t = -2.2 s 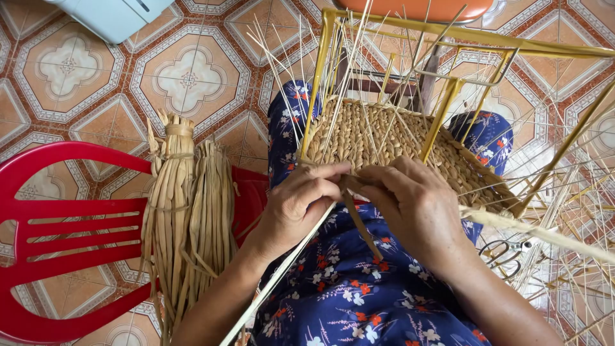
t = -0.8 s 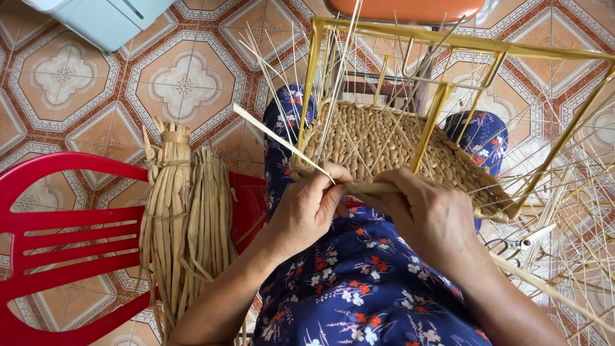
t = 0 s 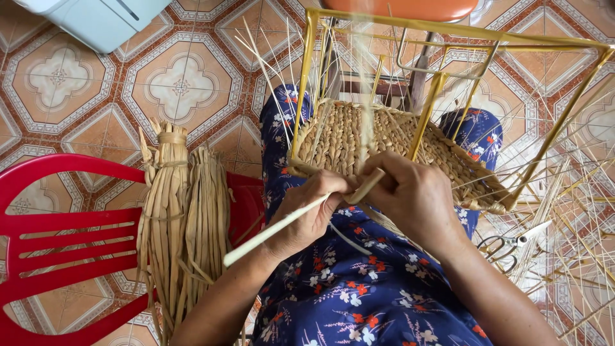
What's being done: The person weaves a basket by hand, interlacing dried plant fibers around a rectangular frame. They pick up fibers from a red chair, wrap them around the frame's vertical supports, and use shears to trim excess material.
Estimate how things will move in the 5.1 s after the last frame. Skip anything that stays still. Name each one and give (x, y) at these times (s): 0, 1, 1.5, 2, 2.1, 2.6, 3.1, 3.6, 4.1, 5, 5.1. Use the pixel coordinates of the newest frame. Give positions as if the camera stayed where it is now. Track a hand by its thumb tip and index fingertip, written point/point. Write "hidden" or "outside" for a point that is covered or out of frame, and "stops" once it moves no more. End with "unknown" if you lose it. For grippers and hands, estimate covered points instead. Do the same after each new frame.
woven basket with yellow wire frame: (399, 135) (395, 132) (384, 135) (379, 135) (377, 137) (400, 135) (407, 133) stops
dried plant fiber strand: hidden hidden hidden (167, 195) (164, 190) (360, 222) (452, 185) (472, 201) (471, 203) (498, 162) (512, 130)
left hand: (347, 194)/(344, 187) (363, 170)/(359, 168) (195, 193)/(191, 190) (177, 206)/(176, 206) (168, 204)/(169, 200) (328, 233)/(333, 229) (372, 199)/(369, 179) (354, 199)/(351, 196) (358, 188)/(354, 184) (377, 181)/(376, 173) (373, 179)/(371, 172)
right hand: (357, 185)/(370, 172) (395, 201)/(403, 195) (477, 209)/(472, 205) (453, 215)/(448, 212) (438, 218)/(431, 210) (393, 224)/(385, 199) (572, 254)/(568, 246) (382, 197)/(386, 183) (369, 203)/(377, 186) (420, 219)/(428, 203) (403, 231)/(403, 212)

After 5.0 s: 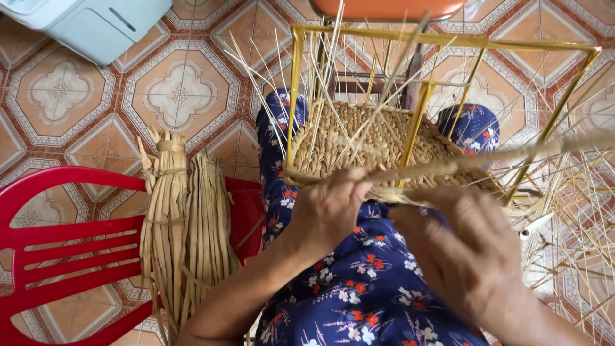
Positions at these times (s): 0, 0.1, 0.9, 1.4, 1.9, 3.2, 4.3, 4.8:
dried plant fiber strand: (480, 160) (491, 127) (488, 249) (513, 238) (518, 256) (477, 166) (444, 198) (493, 188)
left hand: (366, 183)/(364, 174) (361, 181)/(358, 174) (376, 186)/(379, 185) (372, 188)/(368, 173) (392, 202)/(395, 192) (386, 183)/(392, 177) (384, 201)/(397, 178) (383, 202)/(395, 172)
right hand: (403, 218)/(410, 203) (390, 231)/(389, 212) (400, 202)/(406, 177) (398, 217)/(396, 196) (417, 217)/(420, 204) (420, 172)/(427, 127) (505, 251)/(488, 250) (537, 247)/(505, 238)

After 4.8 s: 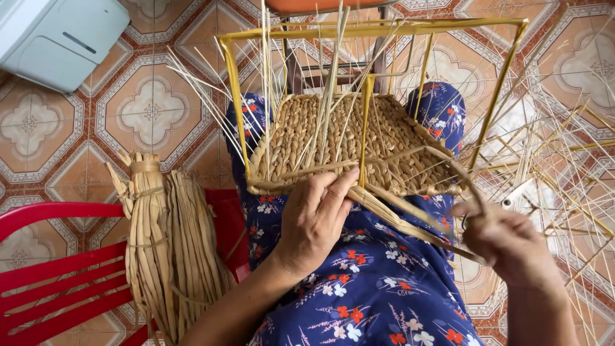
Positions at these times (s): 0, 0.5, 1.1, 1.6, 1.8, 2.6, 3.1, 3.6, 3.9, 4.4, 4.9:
dried plant fiber strand: (452, 168) (476, 204) (472, 217) (493, 169) (495, 194) (497, 211) (503, 218) (501, 249) (499, 240) (496, 172) (514, 239)
left hand: (350, 199)/(353, 169) (351, 200)/(353, 173) (372, 195)/(387, 180) (374, 189)/(374, 171) (376, 192)/(375, 179) (377, 193)/(375, 184) (380, 193)/(380, 186) (382, 193)/(382, 188) (378, 193)/(378, 190) (376, 190)/(379, 183) (385, 191)/(387, 182)
right hand: (504, 219)/(474, 215) (578, 192)/(550, 186) (485, 245)/(480, 226) (416, 206)/(414, 191) (404, 213)/(403, 201) (399, 207)/(408, 187) (386, 190)/(399, 169) (399, 186)/(419, 158) (385, 186)/(390, 169) (479, 207)/(469, 206) (414, 204)/(419, 178)

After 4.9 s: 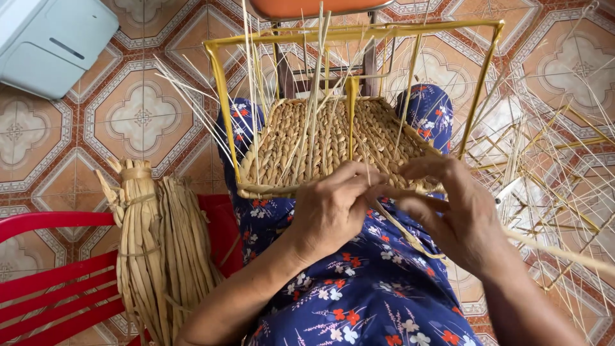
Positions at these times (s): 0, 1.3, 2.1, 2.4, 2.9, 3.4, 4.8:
dried plant fiber strand: (504, 234) (413, 176) (439, 237) (446, 249) (451, 246) (488, 229) (522, 224)
left hand: (378, 189)/(381, 181) (383, 193)/(375, 190) (389, 181)/(382, 181) (389, 186)/(388, 182) (400, 208)/(392, 185) (391, 193)/(391, 181) (403, 188)/(401, 182)
right hand: (407, 202)/(411, 176) (396, 198)/(398, 188) (517, 221)/(478, 226) (441, 199)/(450, 170) (441, 193)/(458, 187) (442, 233)/(441, 218) (431, 181)/(469, 143)

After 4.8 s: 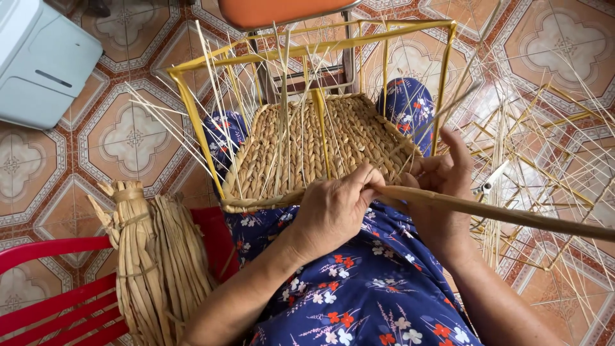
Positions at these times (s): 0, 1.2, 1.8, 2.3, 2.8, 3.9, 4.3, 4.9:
dried plant fiber strand: (495, 213) (500, 222) (408, 205) (429, 214) (467, 89) (449, 259) (515, 172) (463, 220)
left hand: (379, 188)/(376, 183) (385, 176)/(384, 180) (374, 171)/(379, 170) (403, 199)/(398, 190) (381, 176)/(376, 171) (398, 182)/(394, 174) (408, 192)/(401, 185) (399, 173)/(396, 172)
right hand: (406, 178)/(438, 138) (427, 197)/(450, 165) (411, 226)/(419, 195) (444, 199)/(445, 183) (439, 169)/(434, 169) (434, 206)/(445, 196) (441, 201)/(442, 183) (421, 184)/(424, 181)

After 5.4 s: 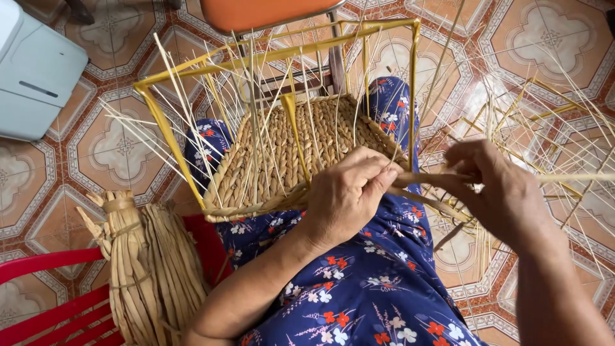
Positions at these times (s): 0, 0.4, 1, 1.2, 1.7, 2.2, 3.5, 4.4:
dried plant fiber strand: (500, 179) (443, 216) (498, 107) (474, 34) (403, 82) (517, 152) (293, 80) (246, 100)
left hand: (393, 171)/(395, 170) (387, 166)/(392, 162) (401, 176)/(390, 175) (405, 177)/(392, 180) (398, 157)/(388, 166) (404, 175)/(398, 157) (402, 148)/(394, 140) (378, 182)/(381, 184)
right hand: (440, 185)/(458, 153) (448, 198)/(453, 189) (435, 179)/(441, 175) (408, 146)/(417, 117) (443, 142)/(434, 140) (566, 142)/(538, 147) (411, 164)/(407, 146) (406, 183)/(399, 154)

